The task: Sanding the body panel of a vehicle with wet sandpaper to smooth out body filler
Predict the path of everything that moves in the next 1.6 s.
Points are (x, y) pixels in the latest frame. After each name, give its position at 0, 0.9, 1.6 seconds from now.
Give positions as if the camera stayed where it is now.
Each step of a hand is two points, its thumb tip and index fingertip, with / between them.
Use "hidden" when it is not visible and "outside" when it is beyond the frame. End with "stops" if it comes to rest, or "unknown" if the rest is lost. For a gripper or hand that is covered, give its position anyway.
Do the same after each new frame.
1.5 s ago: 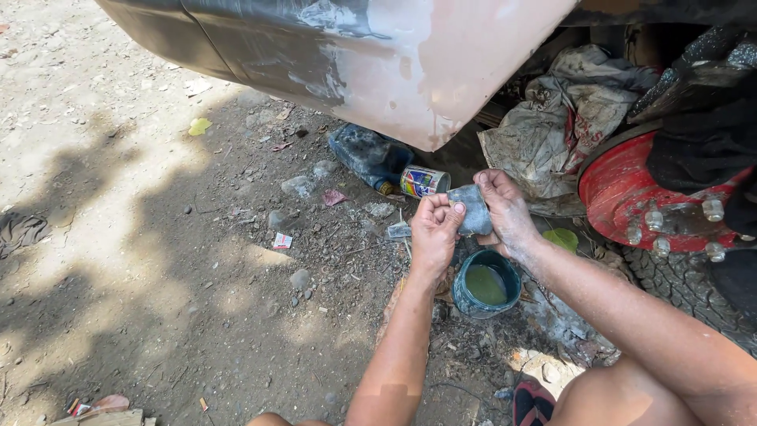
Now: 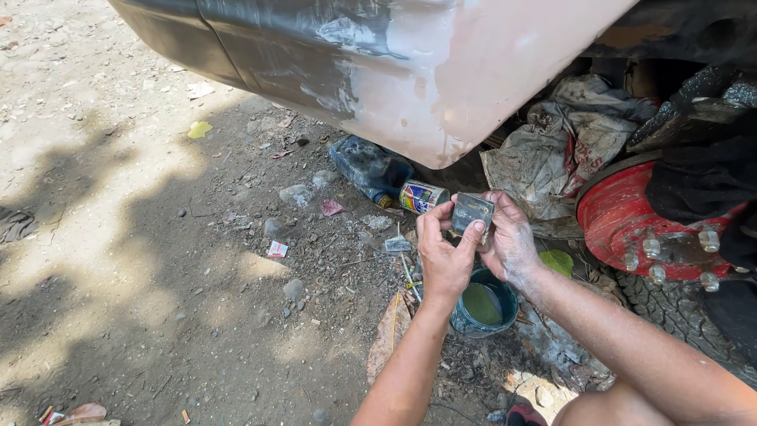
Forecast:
gray sandpaper wrapped around a sanding block: (472, 217) (476, 221) (447, 217)
left hand: (485, 223)/(455, 206) (447, 212)/(441, 218) (459, 228)/(444, 222)
right hand: (494, 192)/(484, 201) (492, 189)/(479, 199) (475, 188)/(465, 216)

